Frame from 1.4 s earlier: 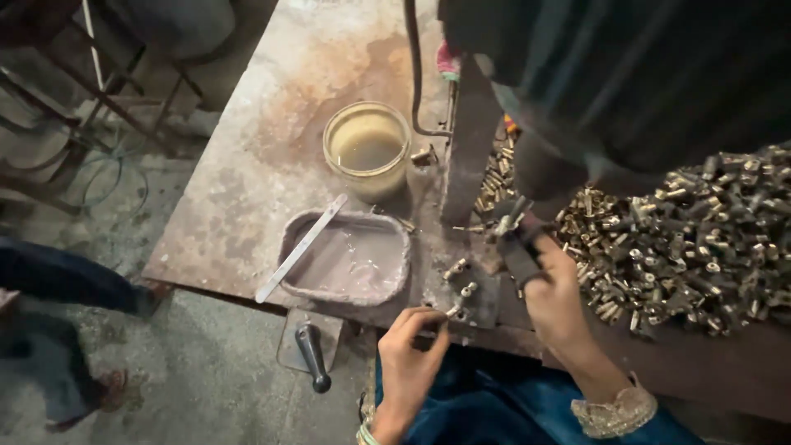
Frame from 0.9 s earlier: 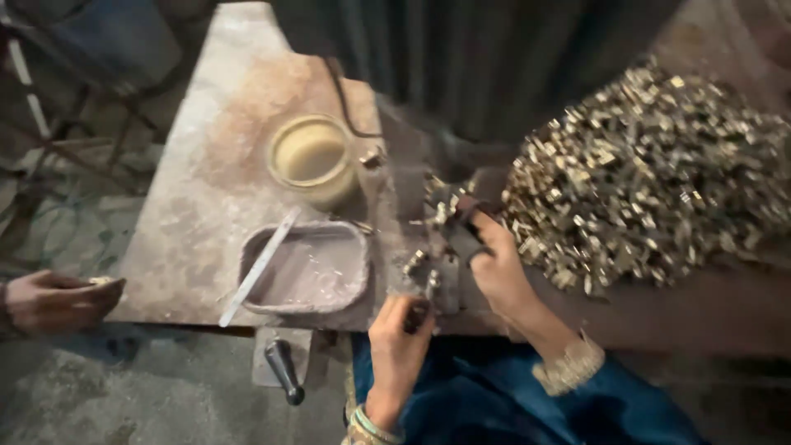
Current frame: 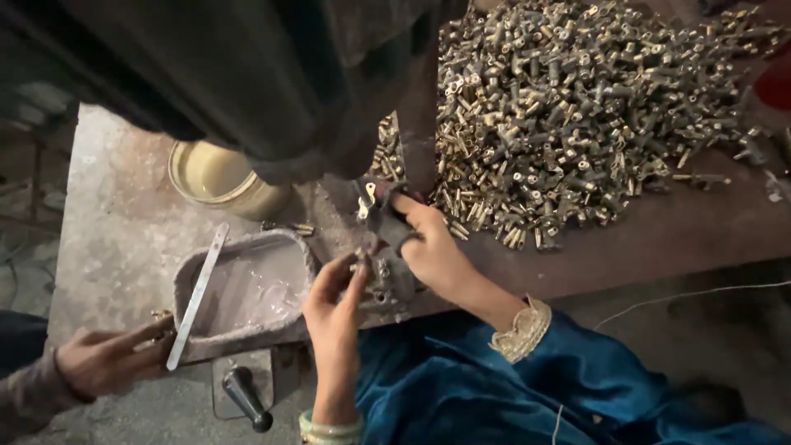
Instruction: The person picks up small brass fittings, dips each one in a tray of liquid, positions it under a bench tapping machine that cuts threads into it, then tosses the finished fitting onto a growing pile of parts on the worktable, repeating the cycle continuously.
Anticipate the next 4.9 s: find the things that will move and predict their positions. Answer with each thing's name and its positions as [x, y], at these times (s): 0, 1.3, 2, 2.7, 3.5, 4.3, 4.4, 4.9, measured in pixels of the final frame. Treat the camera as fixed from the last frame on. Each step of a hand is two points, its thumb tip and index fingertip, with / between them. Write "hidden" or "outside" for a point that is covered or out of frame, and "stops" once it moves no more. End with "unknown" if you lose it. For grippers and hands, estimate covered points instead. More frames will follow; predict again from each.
brass valve body: [367, 201] [370, 206] [370, 203] [380, 231] hidden hidden hidden hidden
brass valve body: [383, 271] [383, 271] [383, 271] [383, 271] [384, 275] [388, 212] [388, 208] [391, 199]
small brass pin: [361, 257] [348, 277] [348, 274] [351, 254] hidden hidden hidden hidden
left hand: [362, 271]/[356, 255] [354, 284]/[343, 264] [349, 287]/[341, 268] [350, 277]/[346, 243] [188, 184]/[178, 168] [258, 294]/[242, 268] [164, 326]/[146, 308] [162, 357]/[150, 339]
right hand: [393, 230]/[371, 197] [392, 235]/[367, 207] [396, 239]/[370, 216] [411, 263]/[398, 243] [427, 290]/[393, 271] [404, 233]/[383, 216] [426, 244]/[413, 210] [397, 236]/[386, 222]

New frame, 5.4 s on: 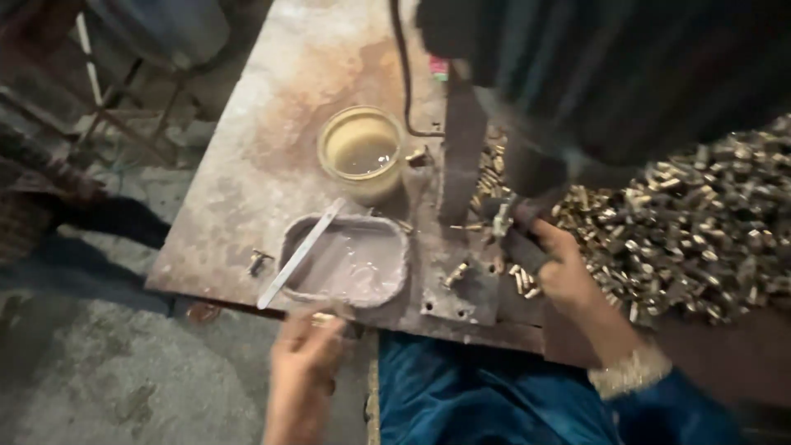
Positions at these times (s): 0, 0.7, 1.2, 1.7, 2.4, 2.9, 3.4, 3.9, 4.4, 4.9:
brass valve body: [502, 220] [499, 216] [496, 220] [501, 222] [495, 224] [501, 225] [500, 217] [501, 217] [487, 236] [412, 255]
brass valve body: [325, 320] [413, 302] [471, 291] stops
small brass pin: hidden hidden [536, 277] [496, 289] [437, 305] [460, 314] [447, 268] [441, 280] [477, 237] hidden
left hand: [332, 328]/[326, 308] [482, 319]/[505, 288] [548, 327]/[553, 312] [374, 280]/[378, 270] [434, 320]/[431, 309] [462, 321]/[452, 318] [452, 274]/[456, 253] [444, 293]/[435, 267] [467, 270]/[487, 236] [434, 255]/[436, 242]
right hand: [509, 242]/[499, 216] [518, 233]/[500, 208] [511, 235]/[500, 204] [526, 261]/[509, 228] [517, 264]/[504, 225] [505, 253]/[497, 220] [514, 252]/[499, 212] [506, 238]/[492, 216] [511, 280]/[492, 244] [531, 319]/[495, 284]

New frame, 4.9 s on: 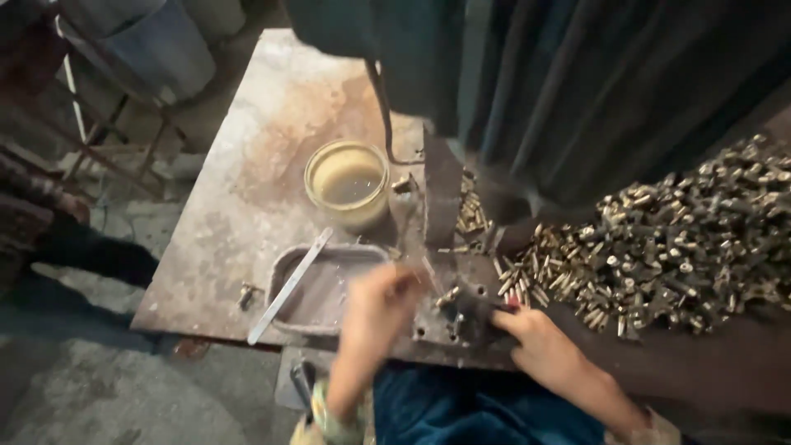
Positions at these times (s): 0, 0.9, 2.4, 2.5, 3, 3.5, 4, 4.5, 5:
brass valve body: [460, 318] [481, 257] [474, 246] [477, 248] [472, 241] [484, 244] stops
brass valve body: [247, 294] [247, 294] [475, 322] [462, 312] stops
small brass pin: hidden hidden hidden hidden hidden hidden [392, 314] [441, 333] [435, 317]
left hand: [420, 287]/[422, 273] [377, 277]/[367, 251] [486, 351]/[499, 321] [465, 345]/[472, 312] [528, 351]/[530, 338] [369, 315]/[371, 305] [384, 325]/[387, 320] [445, 348]/[442, 330] [450, 314]/[444, 290]
right hand: [520, 345]/[482, 311] [493, 274]/[476, 250] [492, 261]/[476, 244] [493, 262]/[475, 240] [495, 275]/[481, 245] [491, 281]/[476, 261] [491, 281]/[478, 255] [484, 271]/[477, 240] [486, 273]/[476, 242]

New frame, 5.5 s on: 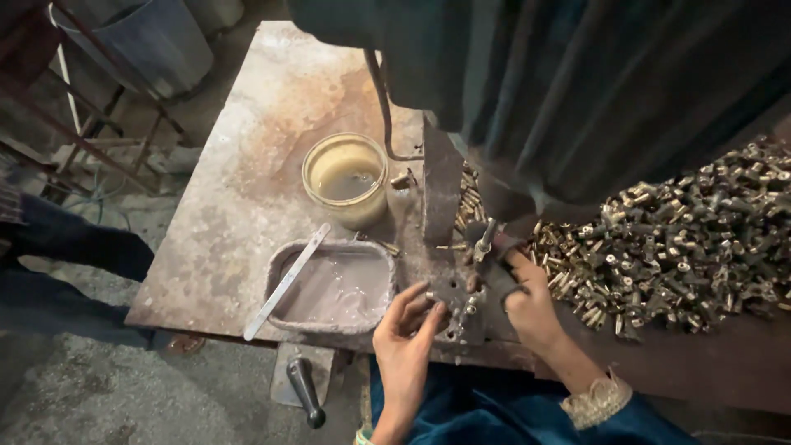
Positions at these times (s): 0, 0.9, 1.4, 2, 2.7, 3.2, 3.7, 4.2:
brass valve body: [482, 245] [420, 308] [456, 289] [432, 328] [452, 325] [467, 323] stops
brass valve body: [470, 305] [468, 306] [484, 243] [480, 251] [479, 254] [484, 257] [480, 253] [482, 247]
small brass pin: [431, 298] [410, 290] hidden hidden hidden hidden hidden [436, 286]
left hand: [440, 309]/[429, 285] [419, 305]/[428, 294] [487, 270]/[478, 240] [443, 322]/[442, 306] [461, 338]/[472, 298] [452, 318]/[452, 290] [456, 304]/[454, 290] [444, 293]/[435, 274]
right hand: [491, 269]/[474, 242] [512, 333]/[488, 309] [501, 279]/[490, 242] [501, 294]/[487, 255] [493, 274]/[484, 247] [493, 271]/[481, 245] [487, 284]/[480, 256] [481, 279]/[474, 249]

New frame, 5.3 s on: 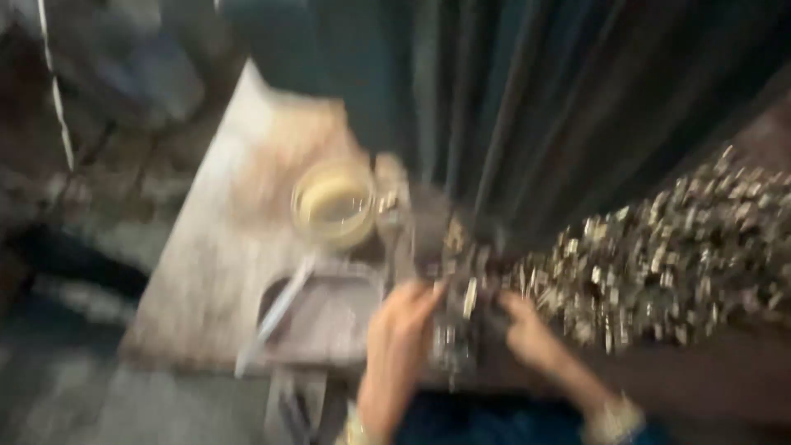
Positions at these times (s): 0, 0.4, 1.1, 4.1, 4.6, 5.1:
brass valve body: [470, 294] [489, 311] [439, 390] hidden hidden hidden
left hand: [432, 296]/[442, 268] [451, 341]/[460, 324] [410, 345]/[441, 338] unknown
right hand: [494, 315]/[487, 283] [507, 344]/[499, 302] [475, 407]/[455, 386] unknown

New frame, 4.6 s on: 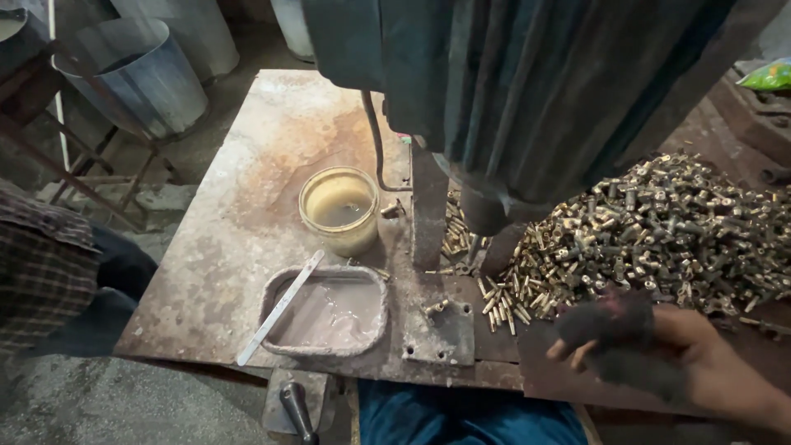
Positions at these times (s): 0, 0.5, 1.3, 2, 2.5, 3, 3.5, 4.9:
right hand: [613, 350]/[582, 341] [584, 365]/[560, 339] [603, 359]/[589, 314] [588, 328]/[588, 294] [574, 325]/[559, 290] [568, 335]/[551, 319] [583, 317]/[577, 291] [552, 384]/[534, 360]

